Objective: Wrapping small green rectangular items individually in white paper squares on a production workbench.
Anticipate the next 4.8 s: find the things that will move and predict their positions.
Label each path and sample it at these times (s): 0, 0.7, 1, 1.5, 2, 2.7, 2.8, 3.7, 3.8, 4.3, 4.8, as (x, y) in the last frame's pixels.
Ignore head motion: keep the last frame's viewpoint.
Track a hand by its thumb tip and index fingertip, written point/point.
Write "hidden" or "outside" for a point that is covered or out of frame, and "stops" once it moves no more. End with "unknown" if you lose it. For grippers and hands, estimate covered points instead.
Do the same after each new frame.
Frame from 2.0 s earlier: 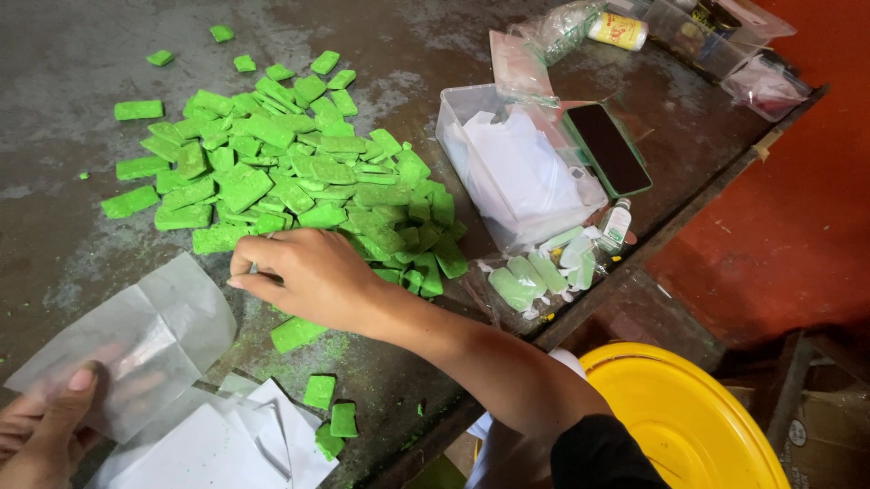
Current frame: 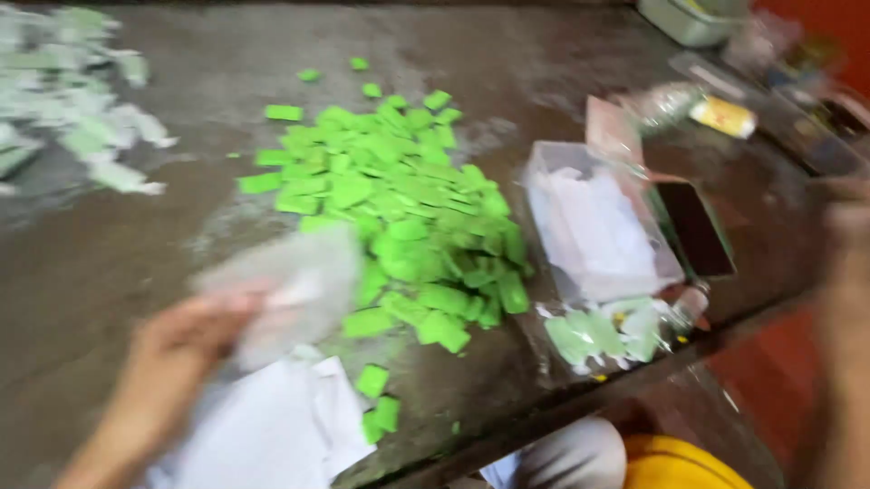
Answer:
translucent white paper square: (288, 292) (269, 268) (284, 280) (289, 301) (342, 304) (348, 288) (327, 308) (329, 308) (330, 308) (325, 314) hidden
green rectangular candy: hidden hidden hidden (371, 249) (329, 315) (348, 291) (321, 310) (317, 315) (324, 311) (325, 314) hidden
left hand: (232, 303)/(247, 288) (225, 276)/(251, 265) (234, 289)/(259, 280) (253, 294)/(280, 294) (299, 328)/(305, 309) (241, 330)/(243, 270) (265, 345)/(265, 293) (290, 343)/(293, 326) (285, 333)/(288, 323) (288, 331)/(289, 346) (231, 333)/(214, 311)

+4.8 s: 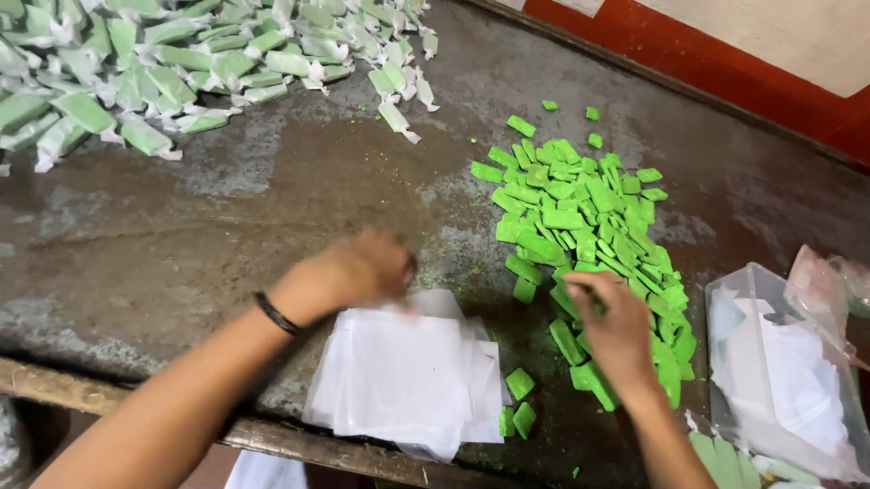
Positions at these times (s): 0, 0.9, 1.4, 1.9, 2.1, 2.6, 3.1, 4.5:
translucent white paper square: hidden (461, 292) (455, 307) (479, 303) (487, 308) (518, 289) (531, 283) (523, 298)
green rectangular candy: hidden (511, 274) (500, 268) (489, 304) (501, 305) (517, 289) (535, 286) (523, 298)
left hand: (441, 285)/(428, 261) (450, 269)/(452, 272) (454, 271)/(458, 274) (474, 303)/(485, 286) (486, 317)/(504, 272) (500, 293)/(506, 251) (466, 276)/(498, 229) (490, 304)/(493, 314)
right hand: (568, 292)/(562, 280) (536, 285)/(542, 280) (513, 282)/(518, 260) (491, 325)/(493, 284) (500, 320)/(507, 273) (521, 316)/(526, 271) (548, 308)/(536, 288) (565, 300)/(570, 303)

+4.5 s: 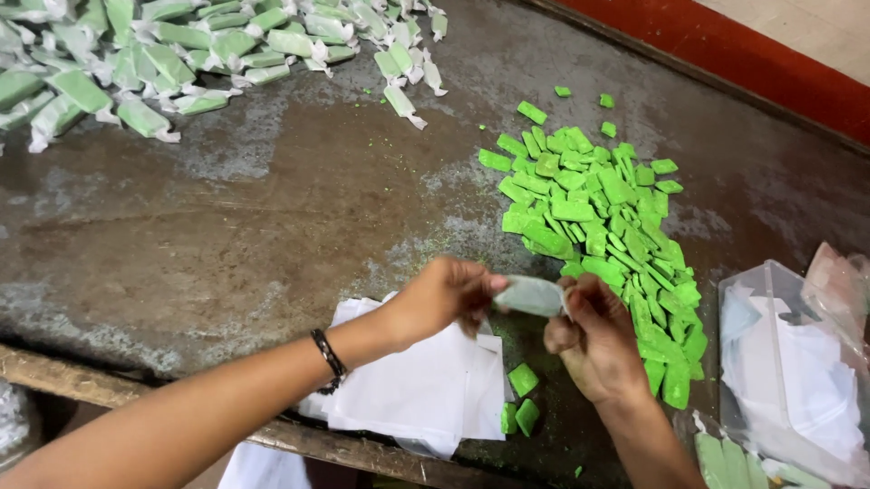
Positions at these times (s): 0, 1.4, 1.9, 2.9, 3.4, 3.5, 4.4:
translucent white paper square: hidden (479, 315) (462, 317) (508, 335) (518, 303) (521, 294) (527, 294)
green rectangular candy: hidden (488, 347) (497, 374) (511, 329) (517, 305) (517, 305) (531, 293)
left hand: (495, 301)/(498, 311) (478, 278)/(471, 276) (470, 283)/(473, 268) (496, 328)/(517, 282) (495, 281)/(508, 254) (495, 280)/(507, 252) (526, 312)/(529, 300)
right hand: (574, 297)/(580, 300) (524, 329)/(511, 317) (520, 367)/(498, 344) (531, 338)/(540, 293) (531, 328)/(529, 285) (533, 325)/(529, 286) (518, 333)/(533, 266)

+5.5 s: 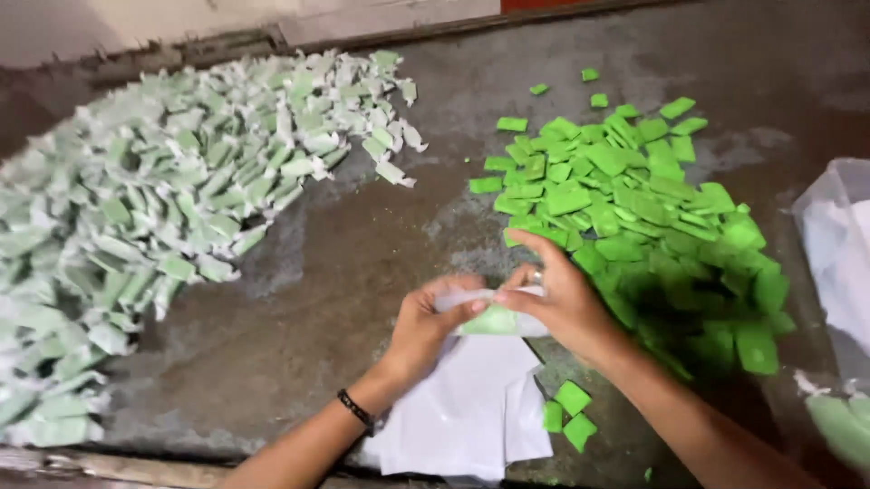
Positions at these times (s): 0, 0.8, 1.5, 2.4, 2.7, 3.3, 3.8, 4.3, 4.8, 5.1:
translucent white paper square: (492, 311) (490, 299) (517, 324) hidden hidden hidden hidden hidden hidden hidden
green rectangular candy: (491, 319) (485, 299) (517, 324) hidden hidden hidden hidden hidden hidden hidden
translucent white paper square: hidden (485, 363) (485, 363) (478, 324) (493, 327) (491, 302) (497, 299) (494, 312) (495, 297) (502, 295)
green rectangular candy: hidden hidden hidden (487, 328) (485, 332) (491, 303) (488, 302) (493, 322) (498, 297) (502, 295)
left hand: (485, 302)/(471, 275) (488, 316)/(486, 295) (495, 334)/(495, 341) (463, 313)/(459, 307) (480, 336)/(478, 273) (470, 310)/(458, 259) (482, 316)/(474, 310) (483, 316)/(465, 264) (483, 317)/(481, 287) (483, 315)/(484, 298)
right hand: (495, 303)/(506, 241) (512, 298)/(507, 290) (534, 292)/(543, 283) (505, 322)/(498, 298) (498, 330)/(512, 278) (511, 307)/(513, 298) (507, 302)/(504, 289) (509, 318)/(500, 290) (524, 289)/(522, 283) (532, 276)/(533, 279)

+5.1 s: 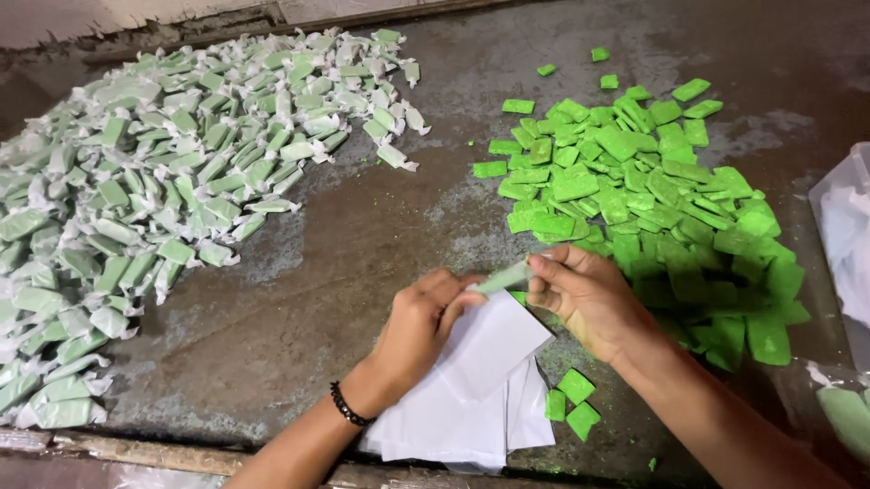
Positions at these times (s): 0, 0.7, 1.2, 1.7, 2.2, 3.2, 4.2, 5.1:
translucent white paper square: (503, 278) (316, 172) hidden hidden hidden hidden hidden hidden
green rectangular candy: (503, 278) (316, 172) hidden hidden hidden hidden hidden hidden
translucent white paper square: (489, 344) (489, 344) (484, 324) (493, 327) (487, 291) (488, 286) (492, 288) (514, 284)
green rectangular candy: hidden hidden (620, 258) (512, 294) (491, 306) (488, 287) (487, 296) (511, 285)
left hand: (482, 299)/(485, 282) (446, 270)/(438, 241) (437, 292)/(447, 300) (451, 311)/(451, 315) (474, 304)/(472, 285) (465, 290)/(450, 238) (478, 294)/(465, 283) (486, 313)/(490, 286)
right hand: (534, 260)/(535, 263) (572, 247)/(579, 248) (626, 261)/(621, 244) (526, 299)/(529, 285) (503, 305)/(502, 288) (507, 289)/(509, 298) (499, 313)/(511, 233) (535, 266)/(532, 265)

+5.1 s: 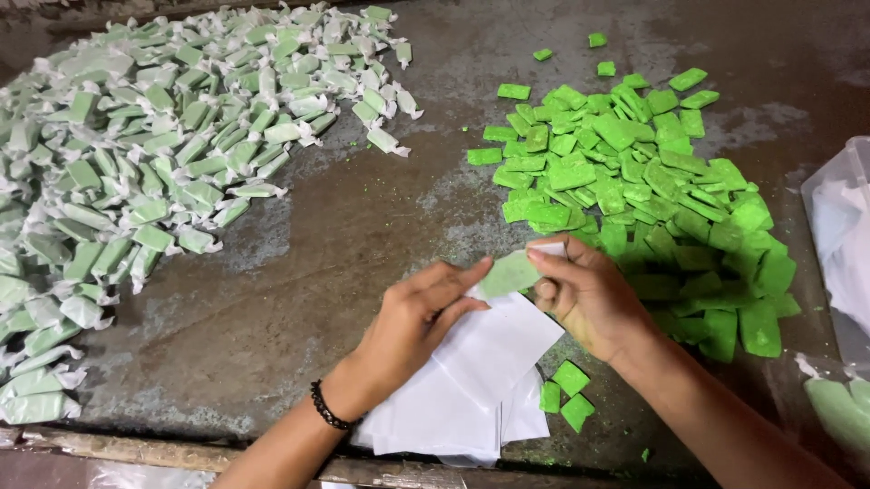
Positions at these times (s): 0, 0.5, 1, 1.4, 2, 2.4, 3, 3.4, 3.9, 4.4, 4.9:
translucent white paper square: (511, 273) (522, 313) hidden hidden hidden hidden hidden hidden hidden hidden hidden
green rectangular candy: (508, 274) (522, 313) hidden hidden hidden hidden hidden hidden hidden hidden hidden
translucent white paper square: (498, 346) (498, 346) (502, 328) (483, 288) (475, 283) (490, 292) (489, 294) (480, 280) (491, 299) (494, 297) (511, 276)
green rectangular candy: hidden hidden hidden (594, 232) (538, 243) (530, 249) (529, 255) (518, 264) (497, 295) (493, 290) (512, 269)
left hand: (484, 303)/(489, 276) (499, 325)/(490, 324) (483, 323)/(460, 305) (455, 275)/(431, 279) (438, 263)/(438, 238) (434, 255)/(436, 238) (435, 253)/(435, 242) (438, 250)/(426, 251) (487, 309)/(476, 246) (481, 300)/(463, 233) (457, 283)/(451, 226)
right hand: (532, 255)/(528, 254) (533, 274)/(551, 272) (619, 270)/(629, 246) (611, 238)/(603, 221) (560, 258)/(556, 238) (551, 264)/(549, 246) (547, 265)/(545, 246) (538, 274)/(535, 259) (511, 299)/(514, 249) (513, 296)/(508, 287) (528, 276)/(522, 269)

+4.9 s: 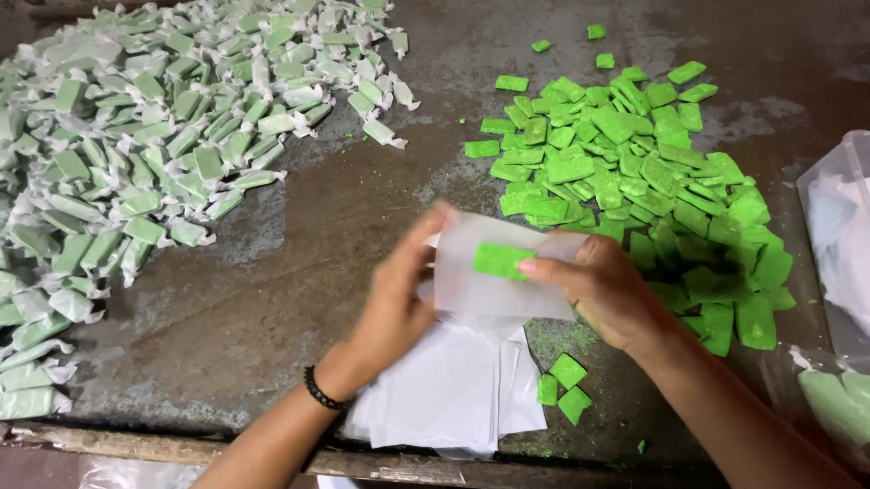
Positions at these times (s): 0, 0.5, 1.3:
translucent white paper square: (503, 268) (486, 274) (498, 283)
green rectangular candy: (504, 261) (479, 278) (495, 276)
left hand: (449, 276)/(444, 218) (479, 285)/(465, 277) (482, 296)/(483, 267)
right hand: (520, 268)/(515, 261) (492, 311)/(491, 234) (524, 271)/(518, 266)

